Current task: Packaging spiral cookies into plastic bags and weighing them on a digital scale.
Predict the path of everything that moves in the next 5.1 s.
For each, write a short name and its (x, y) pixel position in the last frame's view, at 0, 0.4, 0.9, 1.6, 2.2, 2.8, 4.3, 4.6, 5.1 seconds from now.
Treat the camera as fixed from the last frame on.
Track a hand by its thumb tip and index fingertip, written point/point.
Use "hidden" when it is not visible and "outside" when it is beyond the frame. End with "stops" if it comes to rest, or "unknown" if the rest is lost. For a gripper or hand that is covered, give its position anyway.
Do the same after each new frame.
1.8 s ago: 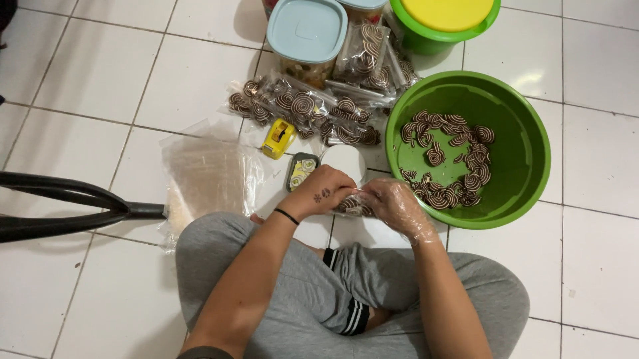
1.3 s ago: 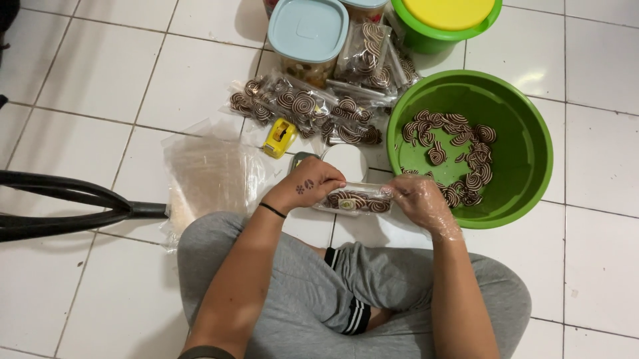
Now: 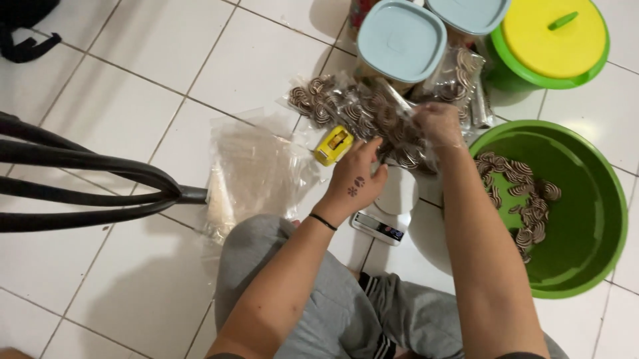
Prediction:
clear bag packed with spiral cookies: (401, 120) (390, 123) (390, 126) (391, 131) stops
clear plastic bag: hidden hidden hidden hidden (250, 166) (293, 185) (417, 236) (423, 235) (433, 237)
left hand: (383, 166)/(380, 143) (385, 168)/(384, 146) (381, 162)/(380, 144) (262, 167)/(264, 159) (247, 197)/(237, 180) (296, 154)/(305, 151) (407, 227)/(395, 234) (401, 227)/(401, 222) (422, 212)/(400, 198)
right hand: (411, 116)/(409, 115) (410, 112)/(416, 108) (410, 128)/(414, 126) (339, 180)/(340, 160) (263, 192)/(264, 189) (315, 188)/(312, 189) (425, 253)/(426, 233) (450, 233)/(452, 230) (446, 223)/(456, 233)

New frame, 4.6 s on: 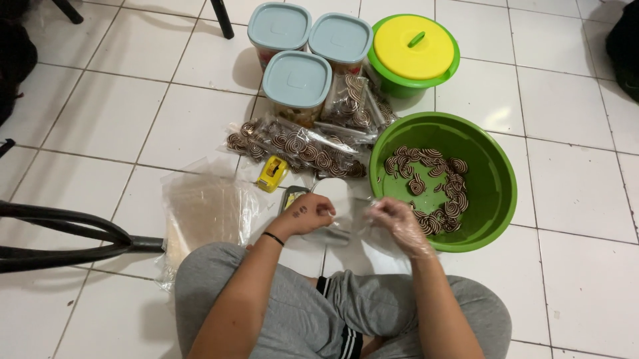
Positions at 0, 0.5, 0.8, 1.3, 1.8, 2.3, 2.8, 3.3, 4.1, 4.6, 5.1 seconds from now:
clear plastic bag: (349, 221) (358, 221) (345, 239) (348, 241) (345, 251) (350, 243) (347, 213) (351, 211) (348, 226) (344, 212) (345, 211)
left hand: (331, 220)/(332, 217) (342, 202)/(325, 197) (353, 218)/(341, 227) (338, 216)/(333, 233) (344, 226)/(340, 242) (346, 215)/(349, 203) (361, 232)/(369, 218) (382, 261)/(385, 232) (329, 198)/(337, 209) (323, 189)/(332, 196) (323, 190)/(334, 197)
right hand: (367, 213)/(370, 210) (365, 206)/(375, 213) (338, 228)/(346, 230) (356, 226)/(366, 229) (351, 248)/(349, 248) (348, 214)/(338, 215) (343, 219)/(345, 197) (336, 230)/(340, 195) (357, 235)/(340, 226) (399, 216)/(436, 191) (400, 224)/(401, 224)

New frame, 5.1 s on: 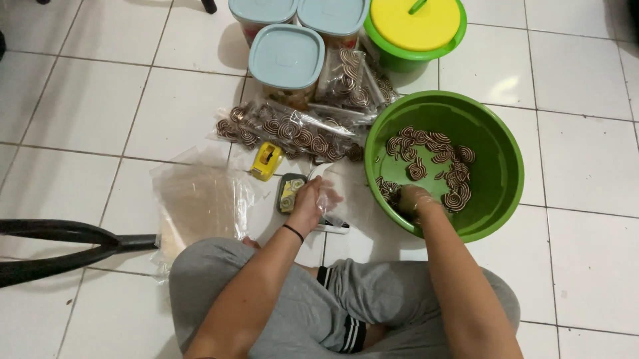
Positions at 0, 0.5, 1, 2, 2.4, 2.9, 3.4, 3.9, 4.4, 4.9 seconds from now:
handful of spiral cookies: (397, 196) (409, 183) (376, 190) (370, 186) (374, 190) (385, 179) (367, 187) (369, 189) (382, 179) (375, 188)
left hand: (318, 176)/(330, 183) (317, 178)/(329, 184) (315, 177)/(329, 184) (318, 178)/(332, 184) (316, 179)/(328, 185) (325, 177)/(329, 182) (324, 183)/(331, 186) (329, 186)/(336, 188) (323, 183)/(331, 185) (324, 182)/(330, 184)
right hand: (400, 207)/(402, 206) (405, 187)/(406, 173) (360, 193)/(358, 185) (361, 197)/(361, 183) (359, 200)/(356, 188) (376, 185)/(375, 174) (363, 200)/(355, 171) (354, 200)/(346, 179) (363, 186)/(361, 175) (360, 198)/(355, 184)

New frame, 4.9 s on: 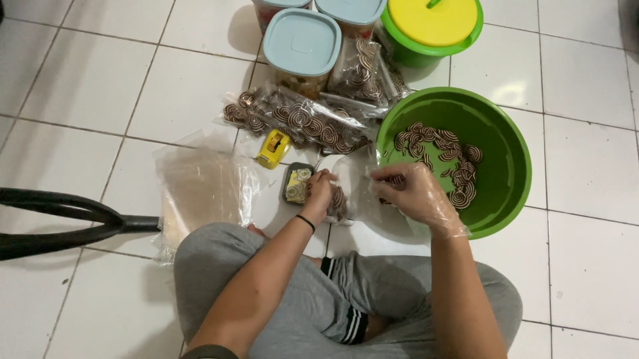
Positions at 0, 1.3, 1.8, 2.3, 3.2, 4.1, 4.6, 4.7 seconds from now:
clear plastic bag: (352, 185) (349, 181) (355, 190) (348, 207) (358, 205) (362, 187) (354, 181) (353, 164)
handful of spiral cookies: (390, 182) (394, 183) (390, 186) (390, 186) (380, 186) (363, 181) (347, 189) (339, 176)
left hand: (331, 175)/(336, 178) (350, 174)/(349, 187) (361, 186)/(338, 194) (370, 185)/(342, 202) (356, 187)/(349, 204) (351, 170)/(344, 193) (347, 155)/(358, 172) (340, 157)/(342, 165)
right hand: (375, 191)/(369, 177) (379, 179)/(381, 169) (373, 182)/(379, 171) (367, 188)/(370, 177) (358, 193)/(364, 185) (367, 217)/(352, 197) (371, 195)/(356, 183) (377, 182)/(371, 158)

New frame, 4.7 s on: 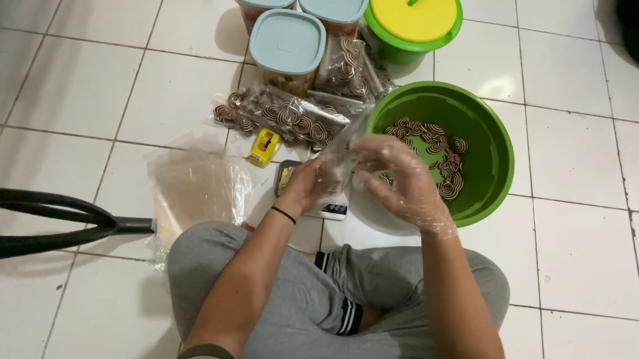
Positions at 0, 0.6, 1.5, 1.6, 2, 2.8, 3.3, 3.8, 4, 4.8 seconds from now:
clear plastic bag: (340, 160) (342, 160) (342, 165) (342, 165) (345, 169) (354, 199) (352, 191) (355, 200) (356, 193) (344, 152)
handful of spiral cookies: (327, 172) (319, 162) (315, 167) (315, 167) (316, 169) (340, 209) (343, 210) (345, 211) (342, 205) (331, 178)
left hand: (328, 153)/(330, 161) (306, 138)/(319, 149) (303, 140)/(314, 157) (303, 140)/(314, 157) (303, 144)/(316, 161) (346, 174)/(340, 191) (344, 179)/(341, 195) (351, 187)/(345, 200) (342, 173)/(343, 187) (325, 162)/(331, 168)
right hand: (361, 172)/(353, 149) (357, 223)/(362, 217) (355, 214)/(352, 205) (368, 200)/(363, 190) (388, 170)/(371, 181) (365, 189)/(370, 194) (359, 209)/(356, 192) (368, 197)/(355, 191) (365, 192)/(373, 183) (346, 172)/(348, 164)

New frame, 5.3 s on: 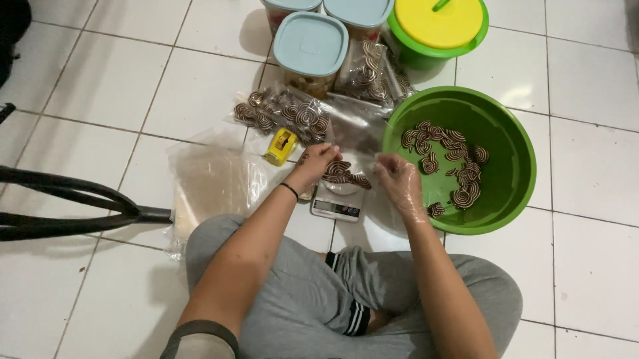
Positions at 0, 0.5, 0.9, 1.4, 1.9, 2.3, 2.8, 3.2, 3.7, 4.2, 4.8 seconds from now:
clear plastic bag: (353, 148) (349, 149) (346, 153) (345, 155) (344, 159) (337, 178) (356, 207) (360, 189) (359, 183) (361, 184) (347, 179)
handful of spiral cookies: (343, 175) (344, 171) (342, 171) (342, 171) (337, 173) (332, 179) (345, 182) (356, 185) (355, 183) (341, 181) (331, 178)
left hand: (343, 147)/(341, 149) (323, 130)/(318, 120) (323, 162)/(321, 162) (327, 159)/(325, 159) (331, 160)/(324, 161) (334, 157)/(338, 163) (364, 203)/(353, 207) (357, 173)/(343, 188) (343, 149)/(355, 169) (333, 152)/(342, 172) (333, 145)/(332, 164)
right hand: (374, 168)/(376, 160) (375, 179)/(375, 170) (368, 226)/(364, 222) (355, 198)/(366, 181) (353, 169)/(370, 161) (352, 189)/(348, 183) (361, 179)/(353, 181) (379, 173)/(377, 180) (391, 175)/(393, 184) (399, 182)/(403, 192) (393, 183)/(393, 175)

